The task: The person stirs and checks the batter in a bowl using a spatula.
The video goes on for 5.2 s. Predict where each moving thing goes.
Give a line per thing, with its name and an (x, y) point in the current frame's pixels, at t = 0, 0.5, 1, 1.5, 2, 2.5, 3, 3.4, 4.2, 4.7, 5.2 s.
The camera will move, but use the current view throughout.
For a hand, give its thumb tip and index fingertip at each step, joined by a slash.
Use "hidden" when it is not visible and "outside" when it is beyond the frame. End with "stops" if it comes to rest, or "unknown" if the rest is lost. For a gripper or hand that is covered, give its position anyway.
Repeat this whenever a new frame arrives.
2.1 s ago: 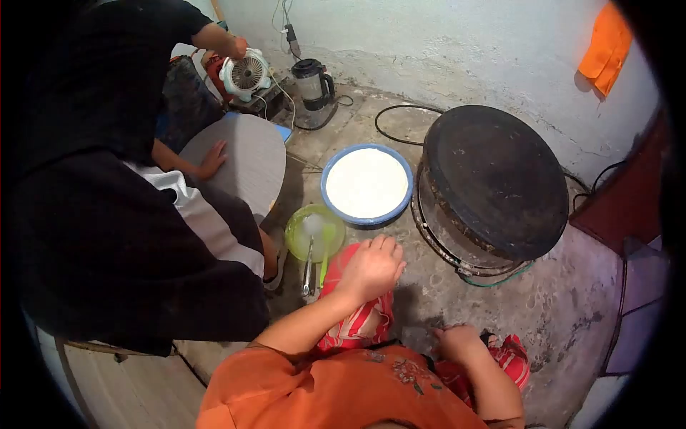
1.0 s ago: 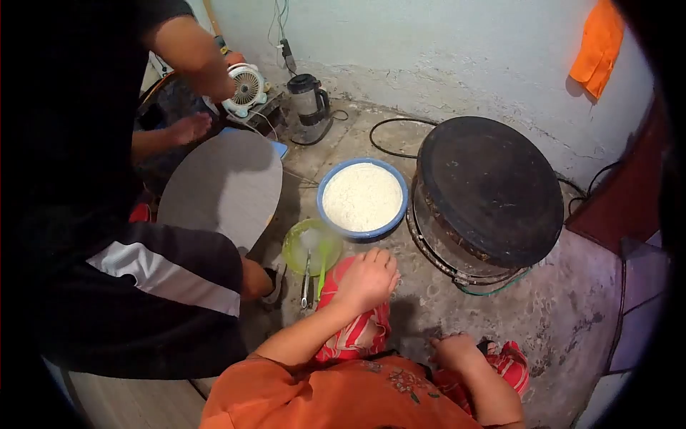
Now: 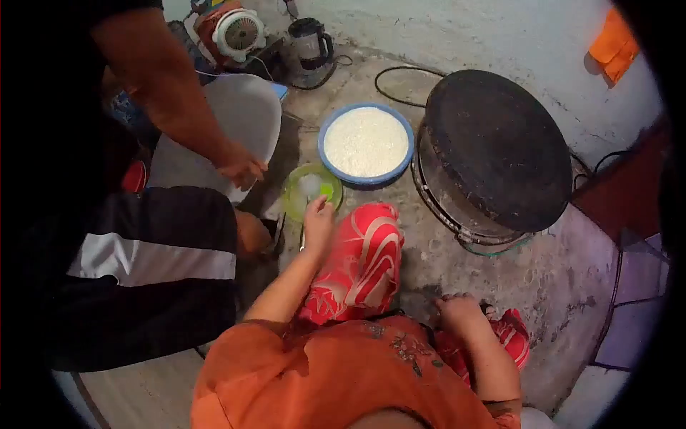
green plastic bowl with spatula and ladle: (312, 192) (312, 192) (312, 189) (330, 200) (357, 219) stops
left hand: (328, 205)/(326, 198) (286, 230)/(287, 234) (289, 212)/(297, 221) (313, 221)/(320, 227) (340, 235)/(344, 244) (339, 241)/(345, 250) (334, 245)/(333, 250) (337, 250)/(332, 253) (339, 257)/(332, 252) (338, 253)/(324, 248) (338, 254)/(323, 248)
right hand: (436, 319)/(439, 305) (430, 321)/(431, 304) (431, 318)/(432, 303) (432, 314)/(432, 303) (436, 319)/(435, 310) (436, 319)/(434, 310) (432, 319)/(430, 312) (429, 321)/(429, 318) (430, 322)/(431, 319) (431, 322)/(432, 317) (434, 322)/(435, 314)

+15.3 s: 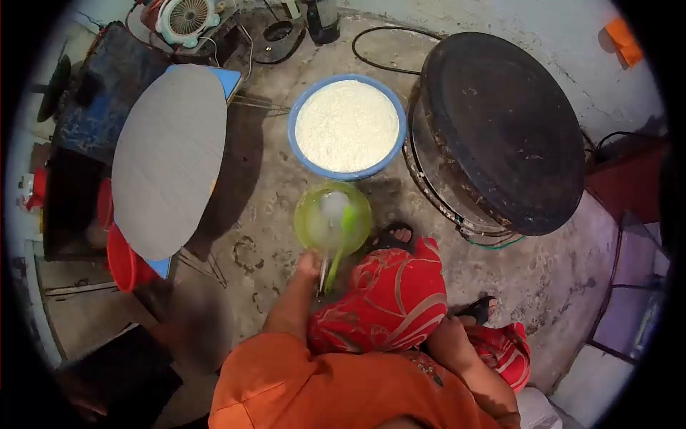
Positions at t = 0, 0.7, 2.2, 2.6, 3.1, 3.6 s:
green plastic bowl with spatula and ladle: (333, 218) (323, 210) (326, 262) stops
left hand: (314, 248)/(314, 249) (299, 234)/(303, 234) (407, 329)/(399, 294) unknown
right hand: (427, 338)/(429, 333) (423, 336)/(426, 332) (460, 362)/(468, 339) stops

